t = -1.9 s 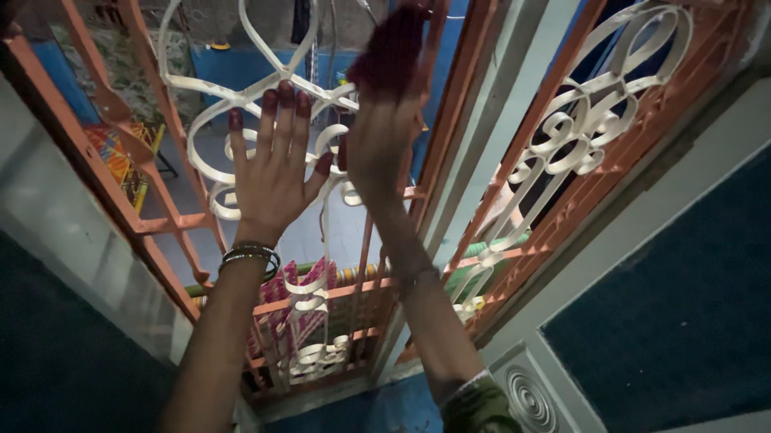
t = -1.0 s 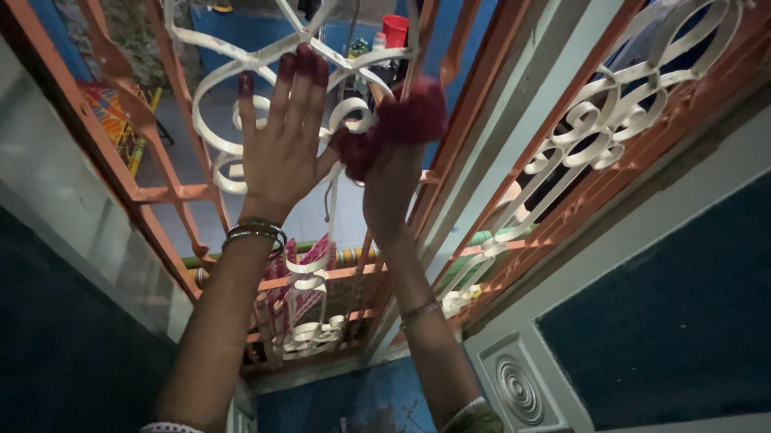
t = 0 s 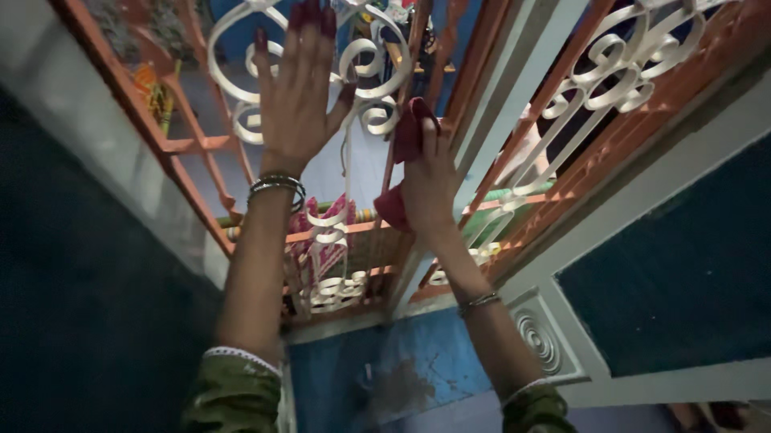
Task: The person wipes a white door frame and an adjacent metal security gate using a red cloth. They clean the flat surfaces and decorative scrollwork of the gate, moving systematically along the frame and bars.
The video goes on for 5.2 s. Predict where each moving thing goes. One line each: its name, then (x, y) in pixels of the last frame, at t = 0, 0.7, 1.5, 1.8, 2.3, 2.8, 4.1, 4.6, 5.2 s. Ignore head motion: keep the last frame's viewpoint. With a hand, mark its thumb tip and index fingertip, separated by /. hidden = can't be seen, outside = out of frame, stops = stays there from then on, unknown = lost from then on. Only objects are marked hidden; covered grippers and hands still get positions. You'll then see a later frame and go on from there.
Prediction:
red cloth: (407, 156) (409, 153) (370, 65) (394, 23) outside (377, 3) (368, 6) (374, 6) outside
left hand: (353, 88)/(323, 32) (302, 123)/(258, 54) (286, 115)/(224, 41) (280, 107)/(214, 36) (304, 80)/outside (305, 79)/outside (305, 78)/outside (304, 77)/outside (301, 79)/outside
right hand: (413, 151)/(416, 114) (420, 155)/(422, 125) (339, 30)/outside (366, 8)/outside outside outside outside outside outside

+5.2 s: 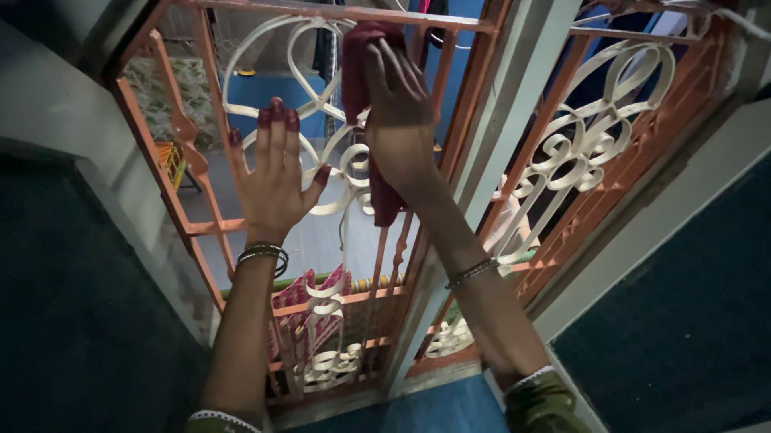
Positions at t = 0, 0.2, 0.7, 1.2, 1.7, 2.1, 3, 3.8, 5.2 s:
red cloth: (376, 108) (377, 114) (279, 103) (286, 111) (284, 106) (282, 112) (242, 139) (219, 212) (226, 118)
left hand: (327, 164)/(288, 112) (325, 164)/(288, 114) (298, 166)/(254, 134) (273, 154)/(233, 132) (278, 152)/(238, 129) (270, 152)/(226, 123) (252, 199)/(229, 167) (263, 212)/(207, 176) (254, 96)/(181, 69)
right hand: (382, 93)/(374, 45) (379, 95)/(371, 38) (268, 101)/(243, 54) (268, 90)/(247, 54) (261, 75)/(246, 34) (262, 78)/(241, 39) (242, 161)/(205, 105) (234, 206)/(203, 172) (290, 138)/(276, 88)

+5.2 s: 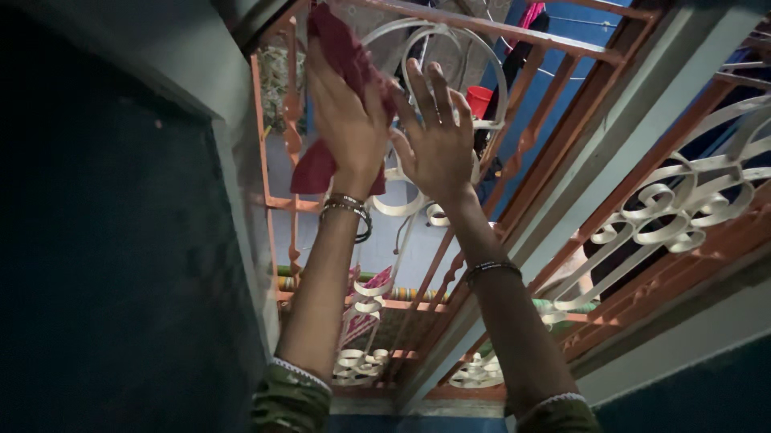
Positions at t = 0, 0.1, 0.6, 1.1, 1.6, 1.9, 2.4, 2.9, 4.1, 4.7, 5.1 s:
red cloth: (343, 102) (346, 114) (346, 105) (328, 205) (281, 142) (284, 152) (283, 152) (280, 139) (291, 245) (282, 252) (303, 269)
left hand: (373, 85)/(317, 50) (357, 107)/(316, 73) (355, 61)/(317, 26) (332, 187)/(309, 153) (314, 131)/(266, 104) (312, 142)/(272, 110) (309, 145)/(270, 105) (307, 132)/(268, 98) (309, 253)/(279, 216) (305, 231)/(277, 209) (321, 265)/(300, 228)
right hand: (394, 130)/(395, 81) (397, 127)/(397, 80) (394, 128)/(400, 89) (391, 130)/(401, 102) (391, 132)/(399, 105) (392, 131)/(399, 105) (394, 131)/(401, 106) (389, 133)/(398, 108) (391, 132)/(396, 109) (392, 138)/(387, 111) (391, 134)/(388, 104)

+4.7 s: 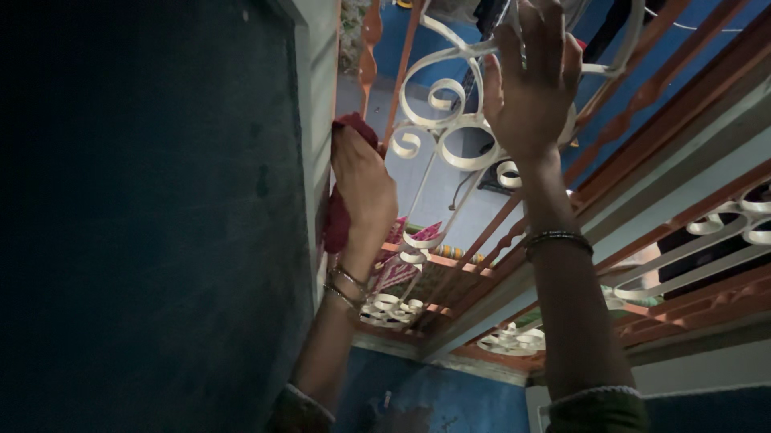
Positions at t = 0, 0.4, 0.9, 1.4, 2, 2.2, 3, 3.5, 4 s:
red cloth: (347, 174) (368, 195) (359, 184) (427, 65) (422, 104) (415, 133) (400, 197) (393, 194) (408, 202)
left hand: (374, 157)/(350, 126) (386, 195)/(373, 151) (381, 167)/(377, 143) (444, 71)/(426, 17) (437, 87)/(416, 40) (416, 125)/(399, 87) (418, 190)/(419, 149) (426, 176)/(435, 143) (403, 197)/(406, 151)
right hand: (498, 66)/(506, 29) (499, 61)/(510, 19) (495, 58)/(508, 26) (500, 59)/(513, 24) (504, 59)/(519, 30) (504, 57)/(518, 30) (505, 65)/(515, 32) (509, 69)/(520, 36) (515, 70)/(523, 41)

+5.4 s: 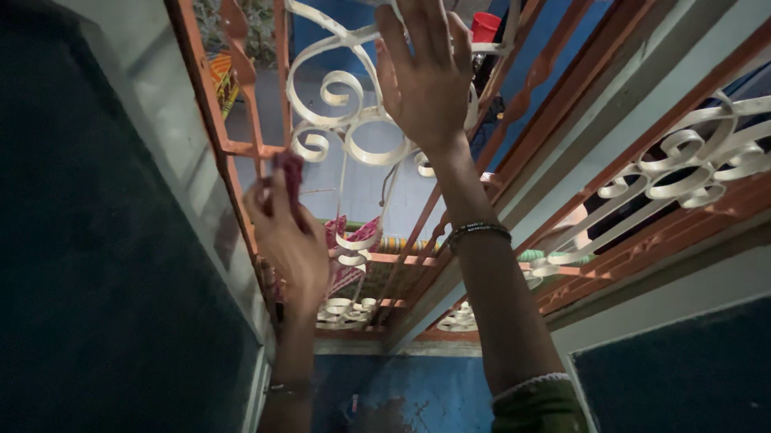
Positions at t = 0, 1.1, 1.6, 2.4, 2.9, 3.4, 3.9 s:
red cloth: (289, 198) (311, 191) (354, 265) (422, 186) (383, 239) (444, 193) (430, 198)
left hand: (301, 207)/(281, 171) (320, 193)/(307, 153) (357, 216)/(351, 201) (346, 115)/(321, 59) (343, 110)/(318, 56) stops
right hand: (388, 43)/(386, 7) (379, 60)/(385, 14) (356, 268)/(368, 221) (419, 184)/(395, 145) (415, 195)/(433, 165) (435, 156)/(446, 117) (440, 178)/(438, 129)

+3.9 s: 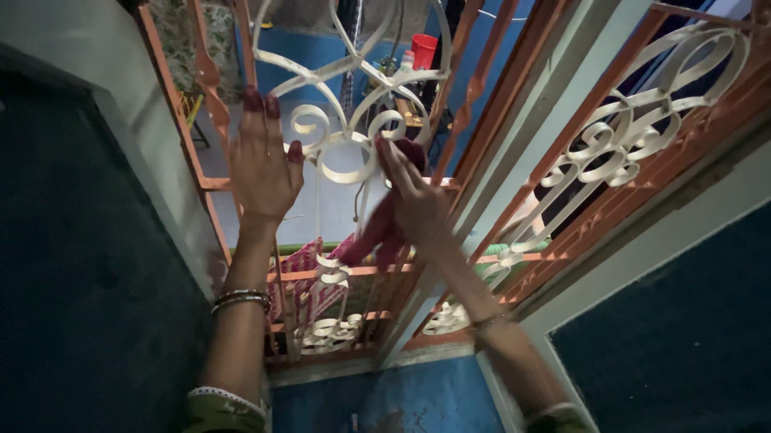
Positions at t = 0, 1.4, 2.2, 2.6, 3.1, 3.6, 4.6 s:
red cloth: (389, 207) (396, 176) (360, 133) (362, 153) (365, 139) (343, 139) (437, 299)
right hand: (396, 189)/(386, 146) (378, 143)/(370, 119) (353, 141)/(354, 112) (361, 158)/(360, 132) (344, 148)/(355, 131) (308, 124)/(336, 92) (440, 250)/(408, 234)

